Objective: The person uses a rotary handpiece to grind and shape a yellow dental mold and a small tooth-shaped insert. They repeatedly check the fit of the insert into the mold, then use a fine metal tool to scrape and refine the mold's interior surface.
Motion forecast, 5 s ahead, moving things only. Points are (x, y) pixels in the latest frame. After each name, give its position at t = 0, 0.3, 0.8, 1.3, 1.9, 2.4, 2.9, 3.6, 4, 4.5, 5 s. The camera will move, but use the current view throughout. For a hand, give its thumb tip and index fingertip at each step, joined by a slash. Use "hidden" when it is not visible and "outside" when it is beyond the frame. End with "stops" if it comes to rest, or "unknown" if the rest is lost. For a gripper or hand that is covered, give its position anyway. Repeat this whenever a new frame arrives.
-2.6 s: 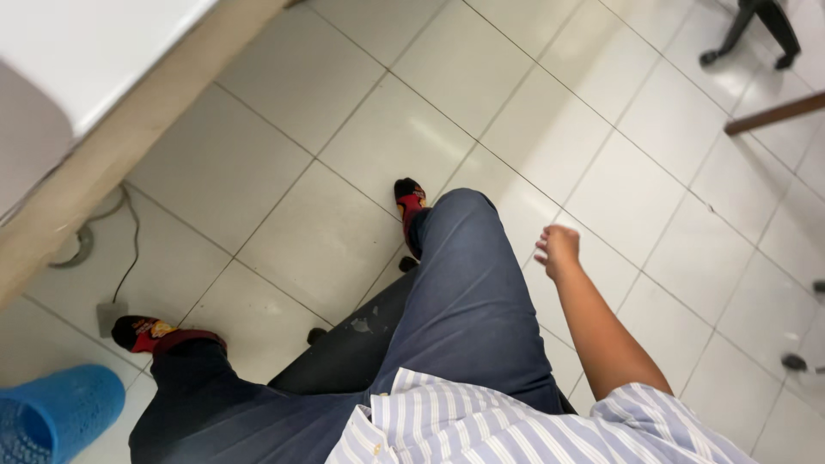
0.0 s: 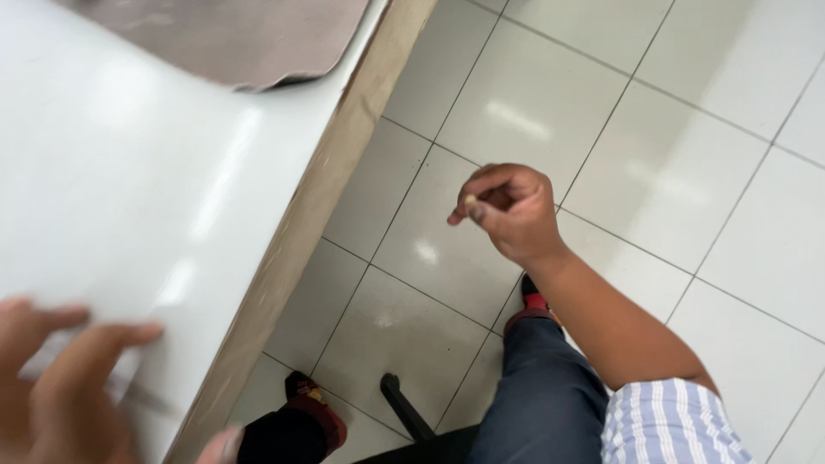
small tooth-shaped insert: (470, 201) outside hidden hidden hidden hidden outside hidden hidden hidden hidden
left hand: (211, 385)/(132, 303) outside/(152, 454) unknown
right hand: (467, 201)/(470, 196) outside unknown

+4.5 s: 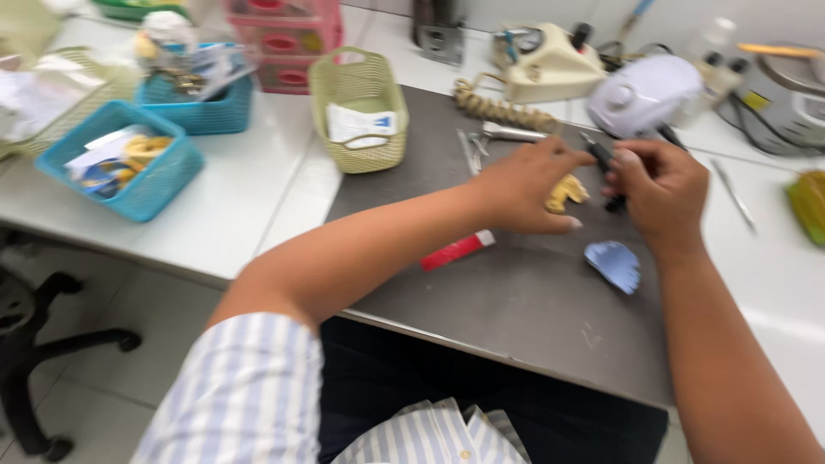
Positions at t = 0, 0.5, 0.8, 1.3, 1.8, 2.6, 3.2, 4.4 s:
small tooth-shaped insert: hidden hidden hidden hidden (588, 195) (574, 202) (569, 227) (573, 224)
yellow dental mold: (565, 193) (551, 207) (540, 209) (557, 203) (564, 214) (555, 216) (544, 218) (552, 225)
left hand: (572, 231)/(595, 157) (555, 239)/(576, 177) (551, 244)/(561, 193) (558, 240)/(555, 183) (562, 245)/(580, 186) (558, 250)/(568, 190) (550, 229)/(561, 213) (560, 242)/(560, 211)
right hand: (621, 151)/(617, 149) (595, 167)/(595, 167) (562, 161)/(566, 162) (625, 192)/(631, 184) (595, 210)/(603, 195) (577, 221)/(588, 199) (563, 246)/(583, 223) (573, 234)/(580, 212)

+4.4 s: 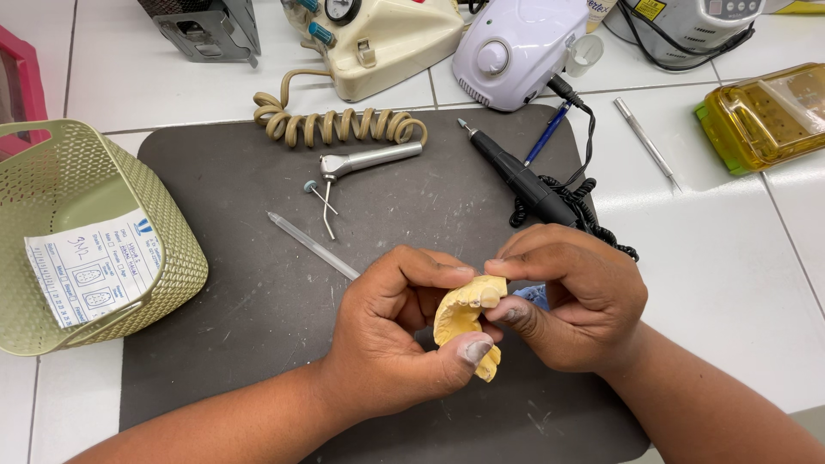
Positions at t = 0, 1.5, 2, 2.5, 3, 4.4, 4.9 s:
small tooth-shaped insert: (490, 296) (492, 290) (500, 252) (491, 248) (501, 259) (482, 257) (495, 274)
yellow dental mold: (462, 316) (456, 286) (464, 264) (464, 262) (459, 261) (453, 256) (443, 260)
left hand: (480, 348)/(467, 286) (442, 291)/(477, 244) (472, 302)/(474, 215) (474, 304)/(480, 224) (429, 250)/(474, 208) (437, 260)/(464, 231) (437, 241)/(442, 236)
right hand: (494, 318)/(496, 270) (485, 314)/(505, 281) (488, 273)/(505, 241) (493, 261)/(507, 241) (497, 271)/(519, 254) (480, 268)/(502, 254) (484, 285)/(509, 280)

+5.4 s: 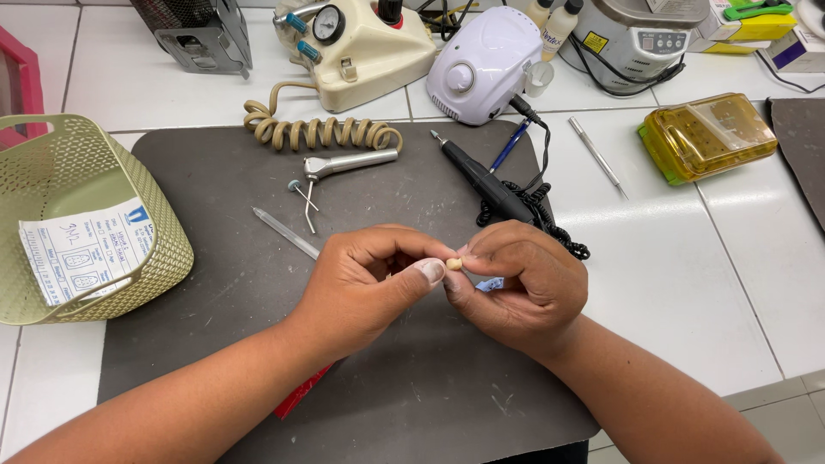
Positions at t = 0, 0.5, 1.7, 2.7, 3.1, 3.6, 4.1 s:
small tooth-shaped insert: (454, 263) (443, 263) (427, 270) (448, 329) (450, 333) stops
black rotary handpiece: (485, 180) (485, 180) (508, 186) (484, 300) (480, 308) stops
left hand: (435, 271)/(448, 264) (432, 263)/(445, 265) (421, 275)/(427, 276) (443, 338)/(444, 338) (444, 338)/(446, 343) stops
right hand: (445, 271)/(468, 265) (437, 276)/(456, 259) (490, 208)/(490, 185) (439, 344)/(486, 296) (441, 355)/(482, 301) stops

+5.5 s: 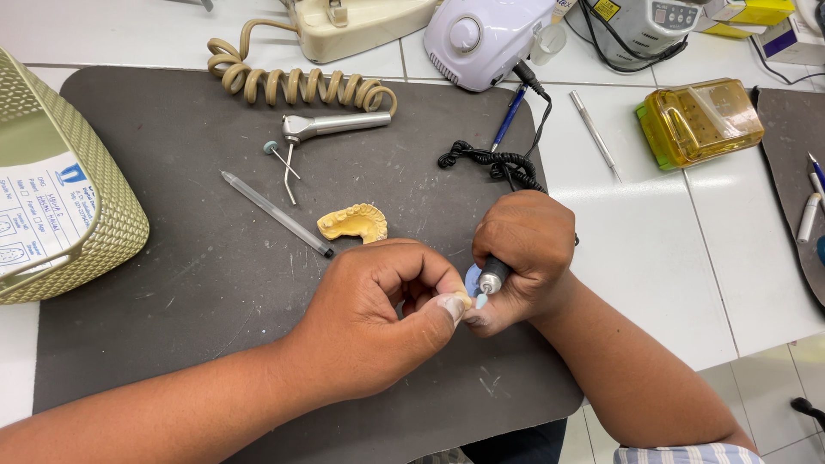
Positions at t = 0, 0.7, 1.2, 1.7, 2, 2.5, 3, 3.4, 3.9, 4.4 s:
small tooth-shaped insert: (464, 302) (464, 307) (465, 307) (463, 306) (465, 305) (470, 311) (467, 309) (468, 309) (467, 308) (474, 318)
black rotary handpiece: (495, 272) (492, 279) (492, 277) (492, 277) (494, 277) (497, 279) (496, 280) (495, 279) (494, 277) (512, 287)
right hand: (454, 311)/(493, 263) (456, 319)/(490, 270) (458, 314)/(493, 271) (456, 313)/(491, 270) (457, 310)/(492, 269) (463, 320)/(495, 272) (464, 319)/(497, 273) (460, 313)/(495, 271) (461, 312)/(495, 271) (467, 297)/(507, 275)

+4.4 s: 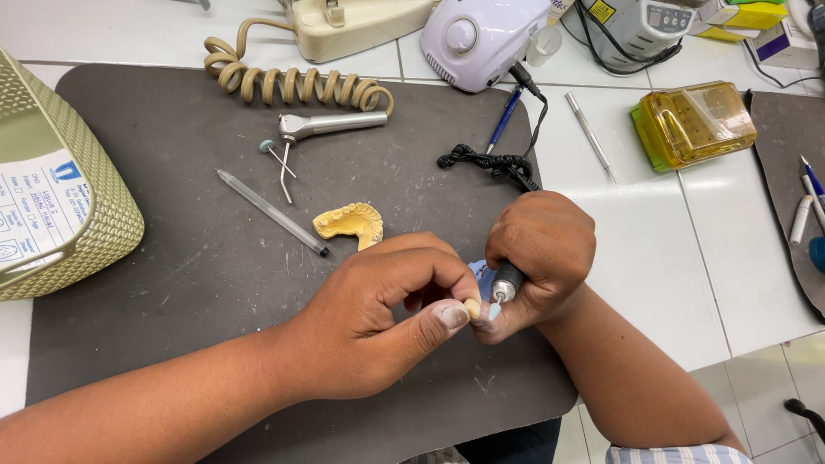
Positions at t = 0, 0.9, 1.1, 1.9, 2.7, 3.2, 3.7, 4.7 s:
small tooth-shaped insert: (472, 308) (471, 312) (470, 312) (468, 296) (469, 296) (471, 299) (452, 267) (451, 263)
black rotary handpiece: (509, 278) (502, 284) (502, 282) (500, 270) (501, 270) (509, 271) (521, 306) (519, 301)
left hand: (459, 313)/(466, 308) (459, 316)/(463, 315) (460, 315)/(463, 314) (457, 295)/(468, 303) (458, 298)/(467, 297) (458, 301)/(463, 301) (446, 274)/(451, 266) (436, 260)/(454, 269)
right hand: (465, 288)/(504, 267) (463, 311)/(501, 268) (464, 311)/(499, 268) (458, 301)/(503, 268) (459, 300)/(502, 267) (458, 289)/(506, 264) (446, 276)/(455, 259) (440, 270)/(459, 246)

